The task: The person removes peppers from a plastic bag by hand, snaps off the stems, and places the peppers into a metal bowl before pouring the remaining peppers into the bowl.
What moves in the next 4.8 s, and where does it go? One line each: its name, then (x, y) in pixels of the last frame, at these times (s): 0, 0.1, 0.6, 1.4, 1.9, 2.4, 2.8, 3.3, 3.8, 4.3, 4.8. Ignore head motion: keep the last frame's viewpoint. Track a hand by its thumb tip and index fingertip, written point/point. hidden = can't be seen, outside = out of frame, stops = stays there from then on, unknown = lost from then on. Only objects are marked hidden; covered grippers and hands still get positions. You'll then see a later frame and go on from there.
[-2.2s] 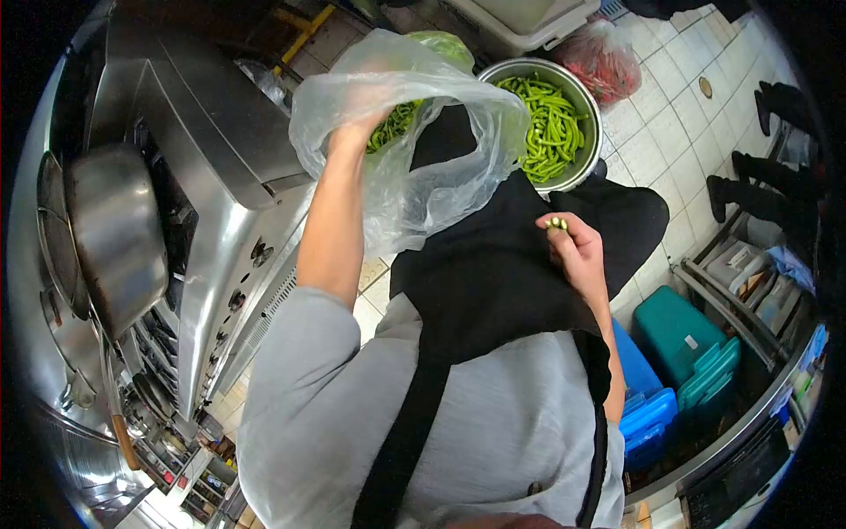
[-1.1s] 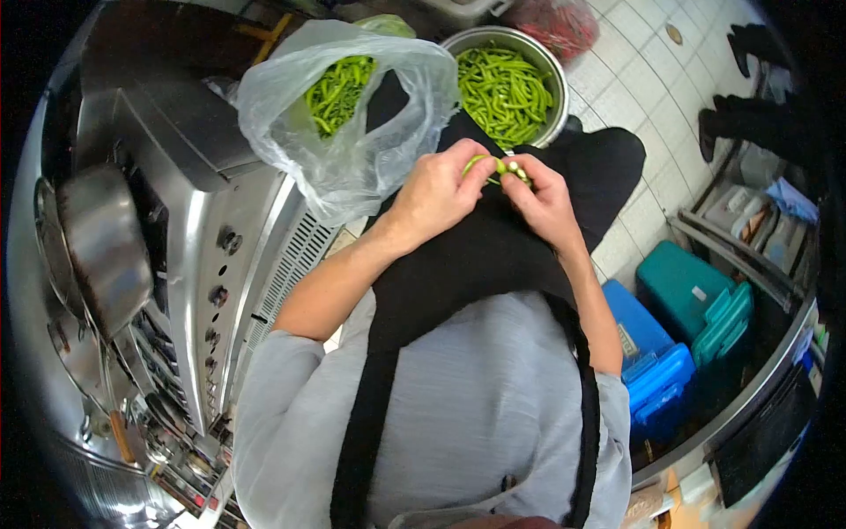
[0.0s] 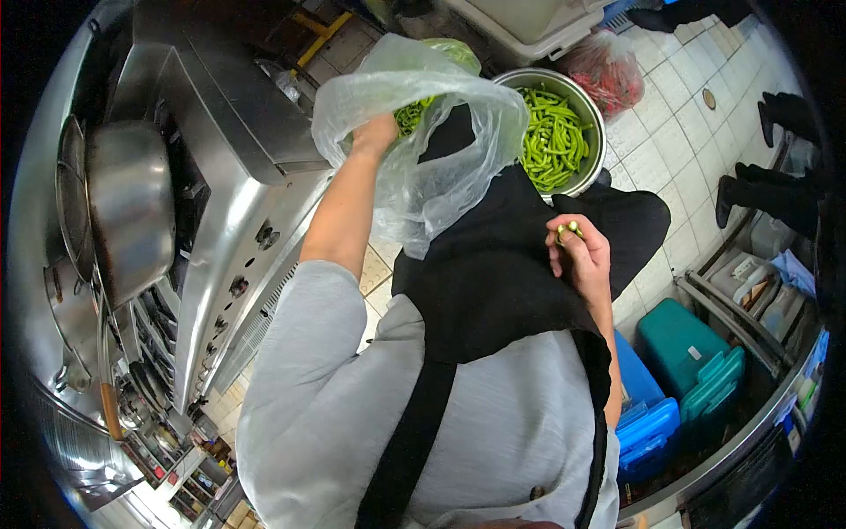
clear plastic bag: (416, 139) (419, 137) (415, 142) (415, 142) (415, 142) (415, 142) (415, 142) (401, 118) (412, 106) (422, 74) (431, 86)
bunch of pepper stems: (568, 230) (577, 235) (574, 215) (557, 219) (572, 229) (595, 239) (564, 222) (382, 129) hidden hidden hidden
long green pepper: hidden hidden (411, 146) (515, 157) (537, 167) (603, 187) hidden hidden hidden hidden hidden
left hand: (390, 116)/(387, 102) (394, 119)/(391, 99) (414, 153)/(418, 144) (529, 164)/(522, 153) (555, 184)/(546, 165) (619, 187)/(608, 197) (557, 170)/(546, 163) (335, 61)/(320, 30) (405, 102)/(407, 97) (421, 66)/(422, 57) (421, 87)/(421, 77)
right hand: (563, 231)/(550, 226) (573, 234)/(559, 226) (575, 215)/(559, 202) (558, 220)/(541, 213) (557, 232)/(546, 225) (583, 240)/(574, 234) (556, 227)/(547, 218) (382, 143)/(384, 130) (415, 110)/(409, 81) (452, 39)/(444, 4) (473, 93)/(459, 72)

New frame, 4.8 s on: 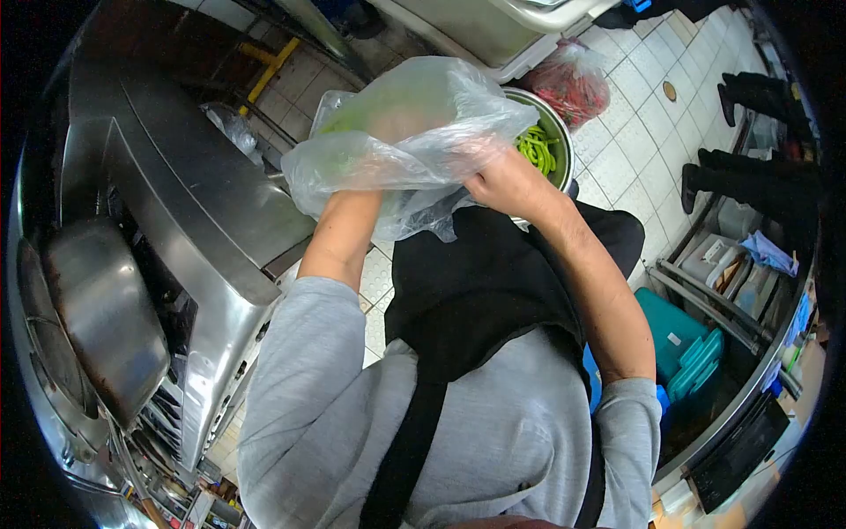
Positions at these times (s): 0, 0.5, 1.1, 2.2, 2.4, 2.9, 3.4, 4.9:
clear plastic bag: (407, 143) (399, 150) (379, 156) (393, 166) stops
curled green pepper: hidden hidden hidden (418, 144) (352, 128) (324, 159) (391, 190) (368, 258)
green pepper: hidden hidden hidden (391, 164) (336, 158) (306, 188) (373, 208) (326, 288)
green pepper: hidden hidden hidden (439, 230) (416, 226) (357, 215) (409, 232) hidden
left hand: (390, 134)/(389, 121) (408, 138)/(409, 120) (352, 122)/(333, 101) (410, 171)/(424, 165) (344, 160)/(327, 142) (320, 189)/(336, 178) (399, 214)/(408, 200) (346, 289)/(362, 277)
right hand: (464, 168)/(447, 143) (469, 184)/(457, 143) (467, 214)/(460, 167) (482, 205)/(461, 181) (435, 219)/(424, 184) (394, 228)/(379, 196) (464, 236)/(457, 202) (395, 243)/(374, 194)

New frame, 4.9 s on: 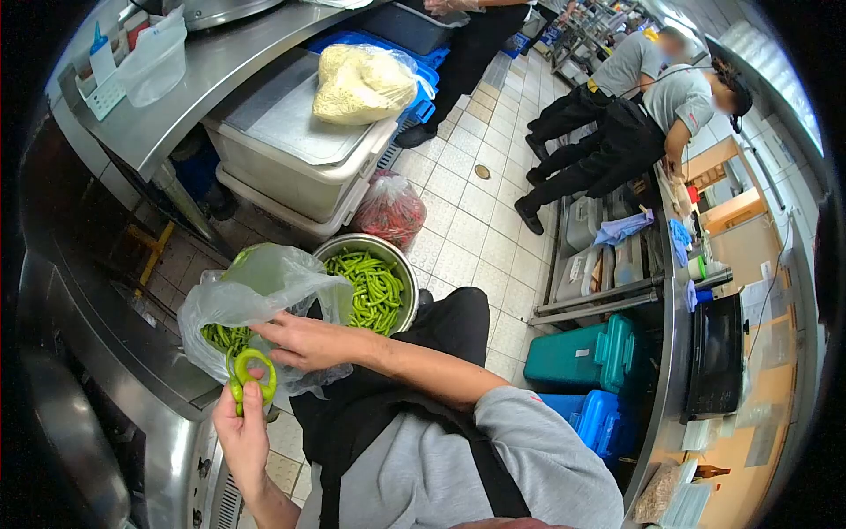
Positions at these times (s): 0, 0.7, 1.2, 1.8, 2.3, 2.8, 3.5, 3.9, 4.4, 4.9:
curled green pepper: (258, 364) (338, 329) (400, 316) hidden hidden hidden hidden hidden hidden hidden
green pepper: (237, 390) (322, 352) (365, 324) (381, 323) (394, 344) (420, 345) hidden hidden hidden hidden
green pepper: hidden hidden hidden (387, 359) (399, 371) (410, 382) (388, 358) (406, 357) (413, 306) (378, 303)
bunch of pepper stems: hidden hidden hidden hidden hidden hidden (448, 333) (438, 341) (425, 352) (410, 364)
left hand: (249, 385)/(258, 381) (335, 356)/(329, 354) (378, 333)/(377, 328) (386, 331)/(379, 319) (396, 352)/(392, 341) (420, 350)/(425, 345) (398, 287)/(403, 298) (423, 295)/(429, 302) (423, 331)/(416, 337) (386, 315)/(376, 323)
right hand: (273, 356)/(251, 325) (343, 363)/(320, 326) (400, 323)/(384, 318) (418, 318)/(421, 290) (408, 347)/(399, 341) (439, 347)/(425, 351) (453, 334)/(439, 330) (415, 366)/(405, 368) (421, 349)/(413, 348) (412, 367)/(405, 362)

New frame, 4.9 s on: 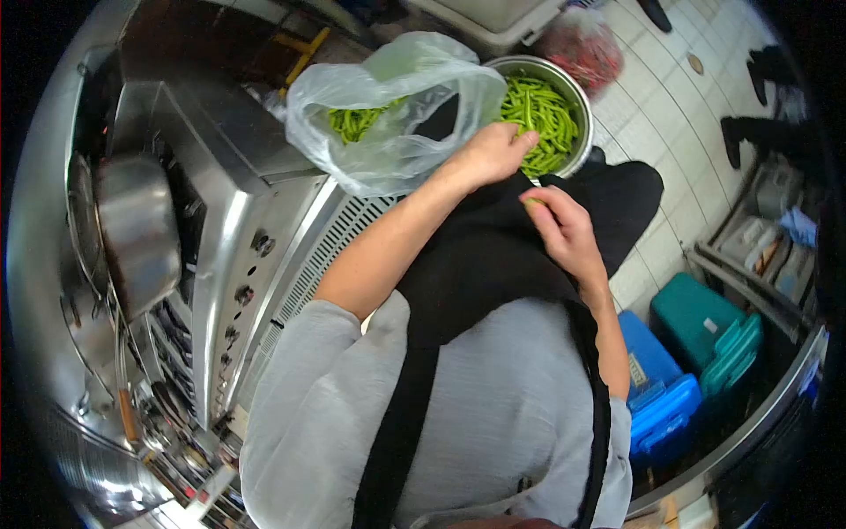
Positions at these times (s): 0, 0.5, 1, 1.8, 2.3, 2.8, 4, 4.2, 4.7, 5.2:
bunch of pepper stems: (531, 204) (517, 197) (527, 193) (539, 195) (538, 193) (536, 178) (541, 195) (553, 189) hidden hidden
long green pepper: hidden hidden hidden hidden hidden (490, 146) (550, 104) (557, 81) (541, 124) (542, 145)
green pepper: hidden hidden hidden hidden hidden (469, 198) (540, 153) hidden hidden hidden
left hand: (531, 136)/(519, 144) (349, 77)/(348, 66) (373, 105)/(360, 94) (385, 96)/(380, 91) (361, 61)/(362, 64) (474, 170)/(472, 189) (540, 122)/(546, 140) (547, 106)/(556, 105) (552, 154)/(563, 159) (546, 146)/(549, 164)
right hand: (531, 208)/(526, 198) (518, 203)/(512, 197) (528, 196)/(524, 194) (540, 197)/(536, 193) (541, 198)/(538, 195) (543, 179)/(528, 177) (545, 201)/(530, 207) (556, 199)/(539, 196) (557, 184)/(543, 174) (538, 198)/(529, 196)

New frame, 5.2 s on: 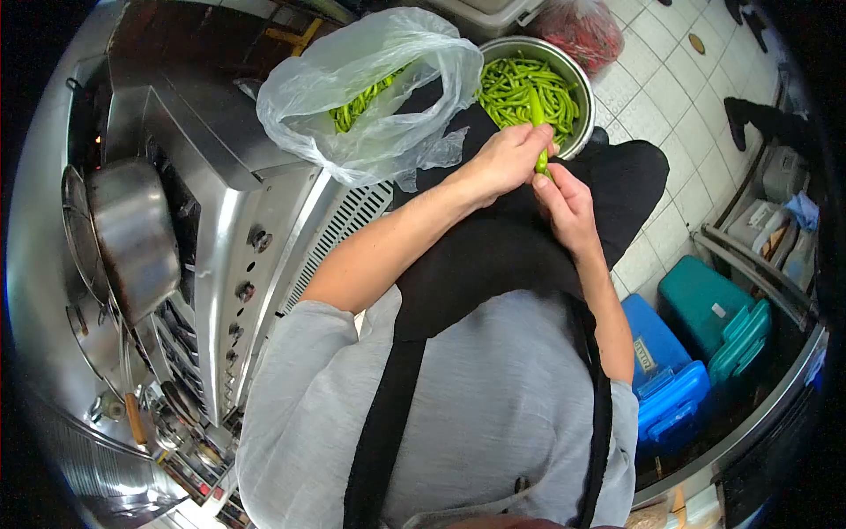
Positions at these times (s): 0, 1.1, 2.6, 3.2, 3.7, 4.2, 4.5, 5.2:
clear plastic bag: (370, 99) (361, 107) (410, 106) (391, 113) (401, 106) stops
green pepper: hidden hidden hidden hidden (454, 198) (546, 166) (548, 184) (566, 190)
left hand: (543, 126)/(548, 145) (392, 159)/(391, 153) (406, 77)/(404, 63) (333, 117)/(324, 104) (433, 160)/(452, 138) (532, 157)/(535, 146) (523, 169)/(528, 168) (511, 154)/(511, 139)
right hand: (537, 181)/(528, 178) (335, 107)/(335, 98) (447, 110)/(437, 95) (423, 107)/(409, 88) (468, 148)/(452, 139) (549, 174)/(543, 155) (542, 190)/(539, 171) (561, 193)/(555, 179)

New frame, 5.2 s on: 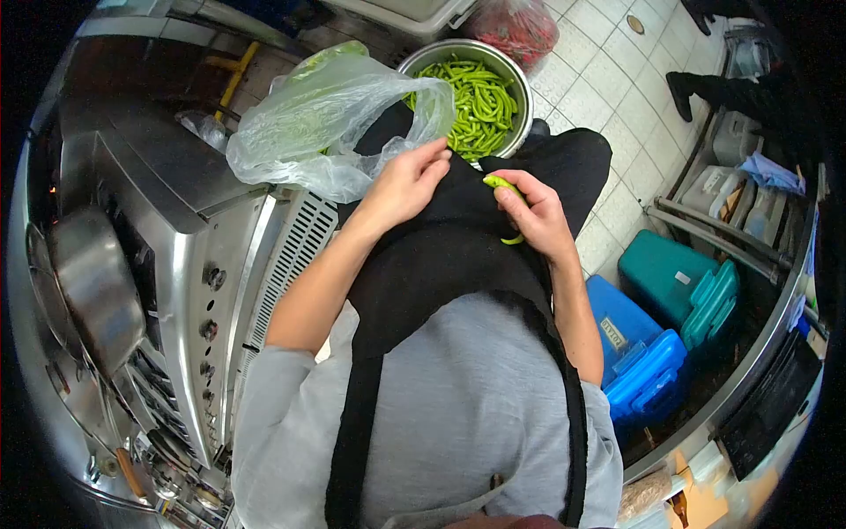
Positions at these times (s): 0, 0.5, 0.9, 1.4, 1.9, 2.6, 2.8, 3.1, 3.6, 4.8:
clear plastic bag: (337, 126) (337, 126) (330, 129) (350, 125) (341, 158) (333, 179) (336, 180) (336, 183) (348, 156) (334, 137)
green pepper: (504, 190) (470, 195) (506, 139) hidden hidden hidden hidden hidden hidden hidden
left hand: (445, 161)/(445, 146) (359, 172)/(341, 141) (331, 184)/(336, 155) (369, 164)/(368, 149) (349, 192)/(359, 187) (349, 208)/(361, 211) (350, 209)/(362, 213) (354, 209)/(367, 214) (370, 188)/(366, 177) (329, 222)/(309, 195)
right hand: (498, 194)/(492, 181) (460, 200)/(454, 190) (493, 149)/(495, 131) (492, 129)/(496, 120) (477, 151)/(477, 147) (475, 150)/(477, 142) (473, 149)/(475, 141) (479, 147)/(480, 143) (460, 136)/(464, 138) (283, 146)/(275, 125)

